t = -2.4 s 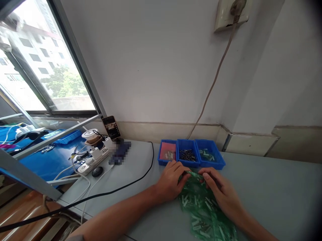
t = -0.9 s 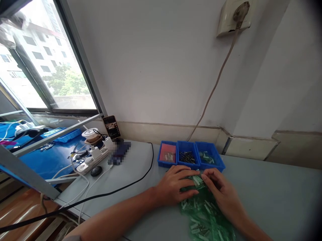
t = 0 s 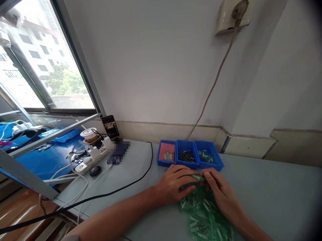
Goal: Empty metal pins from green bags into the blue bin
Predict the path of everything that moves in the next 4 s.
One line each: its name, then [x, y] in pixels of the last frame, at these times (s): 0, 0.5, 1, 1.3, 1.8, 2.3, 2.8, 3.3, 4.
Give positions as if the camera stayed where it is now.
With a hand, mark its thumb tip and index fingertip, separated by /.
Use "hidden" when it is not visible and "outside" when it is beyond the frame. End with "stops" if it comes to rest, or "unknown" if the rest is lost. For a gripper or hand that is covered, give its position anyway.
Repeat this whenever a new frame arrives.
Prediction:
small green bag of metal pins: [199, 179] [198, 179] [196, 175] stops
left hand: [196, 189]/[198, 182] [194, 186]/[199, 181] [192, 185]/[196, 175] [192, 185]/[196, 174] stops
right hand: [205, 173]/[202, 178] [205, 173]/[200, 175] [199, 177]/[199, 174] [199, 177]/[199, 174] [200, 178]/[201, 167] [201, 178]/[200, 173] stops

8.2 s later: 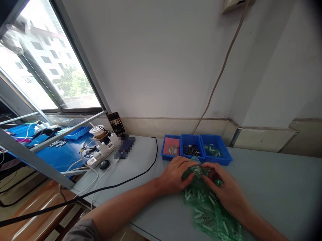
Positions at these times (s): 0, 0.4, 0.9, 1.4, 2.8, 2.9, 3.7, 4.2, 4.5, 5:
left hand: [195, 175]/[199, 164] [194, 174]/[198, 163] [193, 173]/[198, 163] [194, 172]/[198, 166] [193, 174]/[198, 162] [193, 174]/[198, 162] [193, 176]/[198, 163] [195, 174]/[197, 164] [194, 173]/[194, 168] [195, 173]/[192, 175]

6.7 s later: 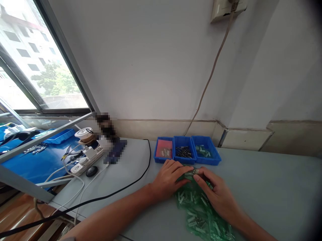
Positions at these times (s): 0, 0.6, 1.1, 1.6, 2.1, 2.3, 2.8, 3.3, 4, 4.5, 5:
left hand: [191, 181]/[192, 169] [189, 178]/[188, 172] [192, 183]/[187, 174] [192, 184]/[189, 171] [191, 181]/[190, 168] [190, 180]/[188, 170] [187, 176]/[185, 173] [186, 175]/[184, 178] [187, 176]/[187, 173] [186, 177]/[186, 173] [186, 174]/[186, 172]
right hand: [195, 174]/[194, 181] [193, 178]/[191, 174] [195, 175]/[192, 177] [196, 171]/[196, 176] [197, 170]/[196, 175] [196, 171]/[196, 176] [198, 172]/[196, 182] [193, 177]/[193, 180] [195, 176]/[192, 175] [196, 175]/[192, 176] [193, 176]/[198, 185]

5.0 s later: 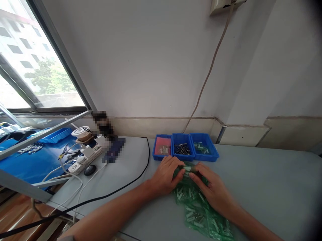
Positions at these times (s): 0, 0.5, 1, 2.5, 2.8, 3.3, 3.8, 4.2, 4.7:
left hand: [184, 171]/[185, 169] [183, 172]/[187, 164] [186, 175]/[189, 165] [183, 170]/[181, 170] [183, 171]/[180, 173] [183, 172]/[185, 167] [180, 171]/[190, 164] [185, 173]/[186, 171] [186, 173]/[183, 176]
right hand: [192, 173]/[196, 181] [194, 171]/[198, 180] [195, 170]/[196, 179] [197, 171]/[190, 171] [197, 171]/[191, 171] [198, 174]/[189, 175] [200, 172]/[194, 176] [198, 173]/[190, 166] [195, 172]/[194, 164]

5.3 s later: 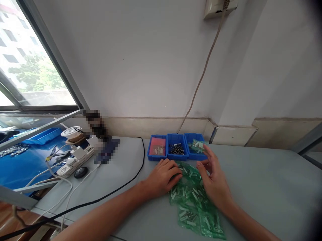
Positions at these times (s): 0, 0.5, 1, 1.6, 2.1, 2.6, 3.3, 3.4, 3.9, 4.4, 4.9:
left hand: [182, 176]/[182, 176] [184, 183]/[184, 177] [184, 184]/[185, 176] [185, 184]/[186, 176] [185, 185]/[185, 178] [185, 184]/[183, 180] [184, 181]/[182, 179] [183, 181]/[182, 179] [184, 182]/[182, 179] stops
right hand: [199, 161]/[204, 145] [198, 160]/[207, 145] [195, 161]/[193, 157] [193, 162]/[193, 152] [189, 167]/[186, 168] [188, 170]/[183, 171] [187, 172]/[181, 169] [187, 172]/[182, 167] [187, 172]/[183, 165] [188, 172]/[183, 167] [189, 172]/[189, 175]

